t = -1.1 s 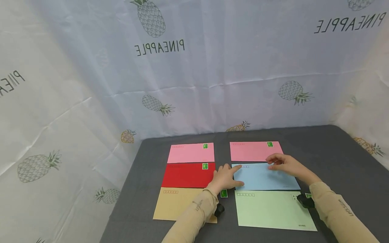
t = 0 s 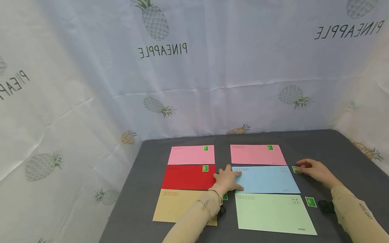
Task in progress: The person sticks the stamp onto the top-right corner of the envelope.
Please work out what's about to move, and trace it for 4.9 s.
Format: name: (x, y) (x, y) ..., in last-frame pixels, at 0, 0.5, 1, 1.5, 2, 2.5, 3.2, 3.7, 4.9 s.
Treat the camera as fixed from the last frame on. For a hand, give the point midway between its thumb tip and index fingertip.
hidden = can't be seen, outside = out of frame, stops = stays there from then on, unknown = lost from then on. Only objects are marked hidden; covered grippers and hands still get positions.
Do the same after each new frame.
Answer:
green postage stamp: (297, 169) (296, 169) (295, 169) (295, 169) (297, 170) (297, 171) (286, 168) (279, 168) (279, 169)
right hand: (299, 168) (301, 169) (301, 170) (300, 171) (302, 170) (302, 171) (290, 167) (284, 165) (284, 167)

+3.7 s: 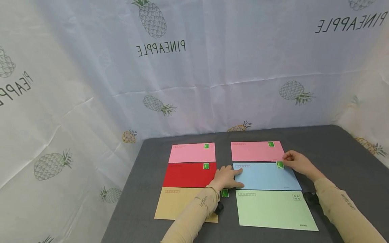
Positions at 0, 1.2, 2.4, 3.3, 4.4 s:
left hand: (244, 180) (244, 179) (244, 179) (244, 179) (235, 170)
right hand: (285, 162) (285, 164) (282, 169) (281, 165) (270, 160)

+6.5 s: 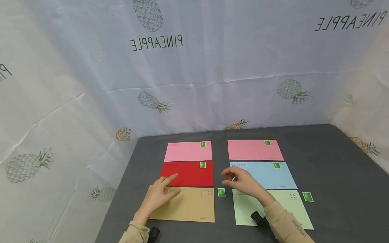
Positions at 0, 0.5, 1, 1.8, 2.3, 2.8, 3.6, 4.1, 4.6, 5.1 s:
green postage stamp: (221, 192) (221, 192) (221, 192) (221, 192) (222, 193) (223, 196) (208, 191) (204, 192) stops
left hand: (178, 185) (170, 194) (164, 197) (163, 200) stops
right hand: (223, 182) (222, 188) (221, 190) (223, 194) (224, 195) (224, 196) (211, 192) (205, 194) stops

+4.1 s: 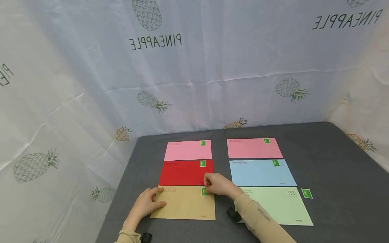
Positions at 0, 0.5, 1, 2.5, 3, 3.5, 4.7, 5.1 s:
left hand: (164, 200) (164, 199) (164, 199) (167, 195) (178, 191) (198, 190) (246, 199) (250, 204)
right hand: (206, 192) (205, 193) (205, 193) (203, 190) (213, 188) (227, 187) (269, 189) (278, 189)

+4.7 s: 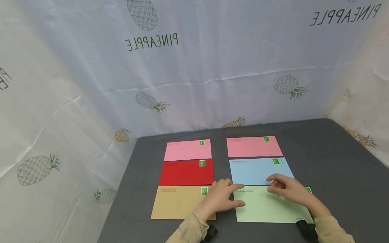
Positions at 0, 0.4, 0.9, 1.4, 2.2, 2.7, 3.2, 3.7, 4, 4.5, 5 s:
green postage stamp: (308, 190) (308, 190) (308, 190) (307, 190) (307, 191) (308, 192) (308, 193) (303, 187) (297, 188) (287, 189) (286, 190)
left hand: (246, 199) (250, 203) (249, 204) stops
right hand: (269, 188) (278, 188) (297, 189) (307, 190) (311, 192) (312, 192) (313, 193) (308, 189) (302, 187) (292, 189) (290, 190)

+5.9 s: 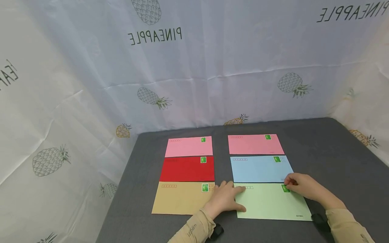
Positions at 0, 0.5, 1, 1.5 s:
left hand: (247, 203) (247, 203) (248, 201) (246, 189)
right hand: (289, 190) (289, 188) (288, 185) (290, 177)

